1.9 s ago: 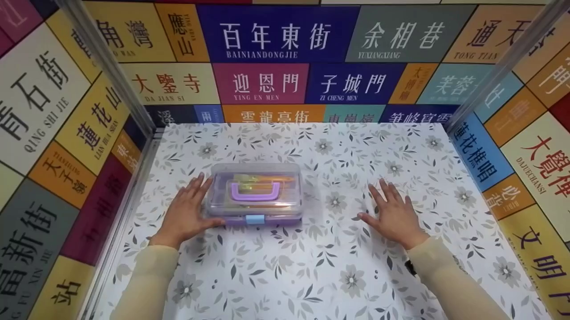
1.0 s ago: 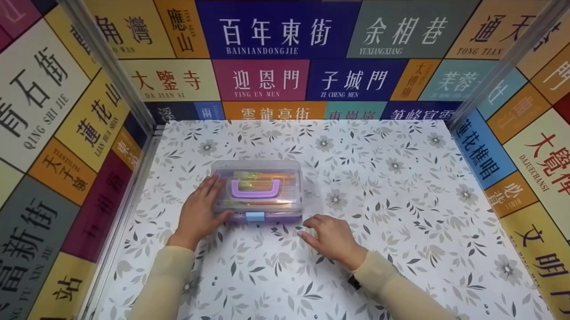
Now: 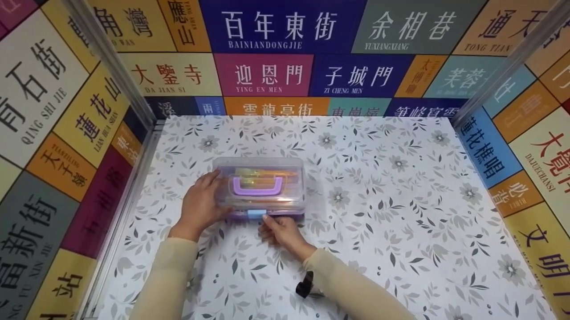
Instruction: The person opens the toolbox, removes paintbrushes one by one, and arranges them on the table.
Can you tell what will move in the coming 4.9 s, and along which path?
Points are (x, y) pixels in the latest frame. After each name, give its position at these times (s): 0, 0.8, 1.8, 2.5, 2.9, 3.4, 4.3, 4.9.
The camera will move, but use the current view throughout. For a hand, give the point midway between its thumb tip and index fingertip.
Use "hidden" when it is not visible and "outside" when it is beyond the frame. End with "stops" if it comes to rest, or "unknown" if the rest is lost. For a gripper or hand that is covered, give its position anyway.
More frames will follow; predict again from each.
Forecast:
left hand: (236, 190) (235, 190) (235, 190) (235, 190) (234, 190) (236, 190) (228, 183) (224, 179)
right hand: (269, 218) (266, 215) (265, 214) (265, 223) (287, 230) (307, 197) (307, 193) (311, 189)

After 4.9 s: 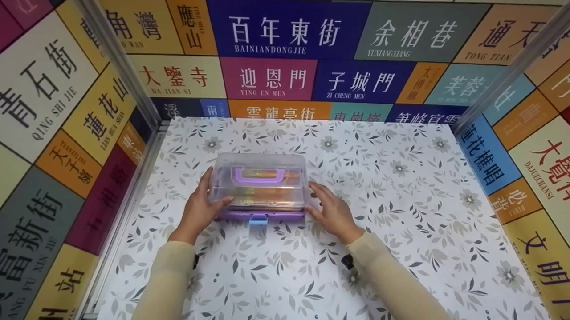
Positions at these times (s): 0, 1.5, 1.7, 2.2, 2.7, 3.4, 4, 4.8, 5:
purple toolbox with clear lid: (260, 188) (259, 187) (259, 186) (259, 184) (260, 180) (260, 178) (261, 174) stops
left hand: (227, 179) (230, 195) stops
right hand: (313, 191) (313, 177) (313, 171) (312, 159) (312, 152) (313, 153) (311, 150) stops

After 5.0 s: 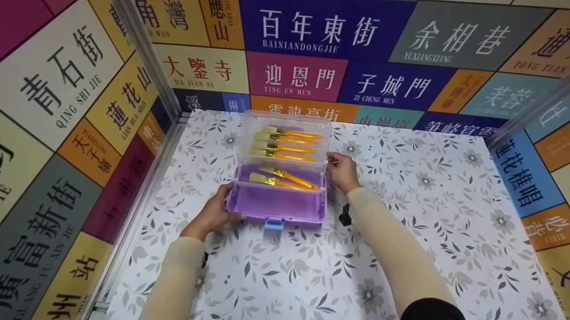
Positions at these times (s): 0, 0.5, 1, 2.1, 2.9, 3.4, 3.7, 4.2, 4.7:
right hand: (330, 154) (329, 157) (329, 159) (332, 167) (336, 163) (329, 168) (326, 167) (308, 166) (299, 166)

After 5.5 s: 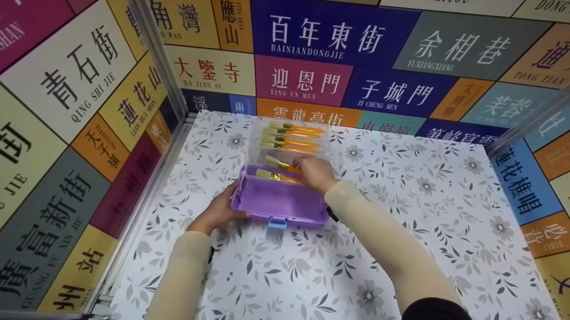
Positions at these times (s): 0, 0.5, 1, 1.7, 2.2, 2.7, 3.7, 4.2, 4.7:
orange-handled paintbrush: (291, 168) (297, 163) (332, 173) (378, 195) (381, 198) (372, 191) (348, 187) (342, 186) (342, 186)
right hand: (302, 167) (309, 161) (343, 172) (388, 197) (391, 201) (380, 193) (353, 185) (346, 186) (345, 188)

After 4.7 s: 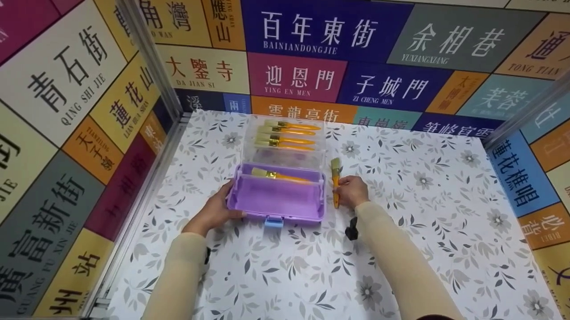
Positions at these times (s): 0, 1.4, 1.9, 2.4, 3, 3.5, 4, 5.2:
right hand: (342, 184) (362, 194) (361, 195) (350, 193) (321, 178) (299, 171) (296, 174) (292, 176)

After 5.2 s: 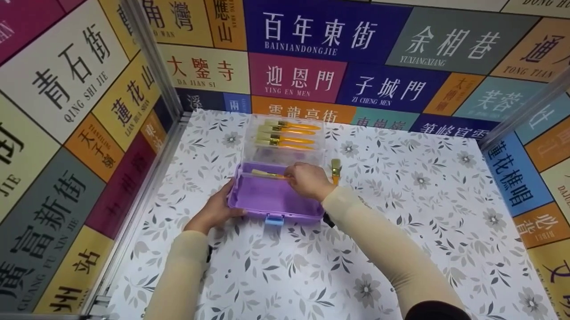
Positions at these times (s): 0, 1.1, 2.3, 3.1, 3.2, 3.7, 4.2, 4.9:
orange-handled paintbrush: (280, 176) (284, 168) (352, 207) (372, 209) (372, 208) (369, 195) (365, 184) (358, 182)
right hand: (292, 175) (299, 168) (365, 210) (384, 216) (384, 214) (380, 202) (375, 189) (367, 185)

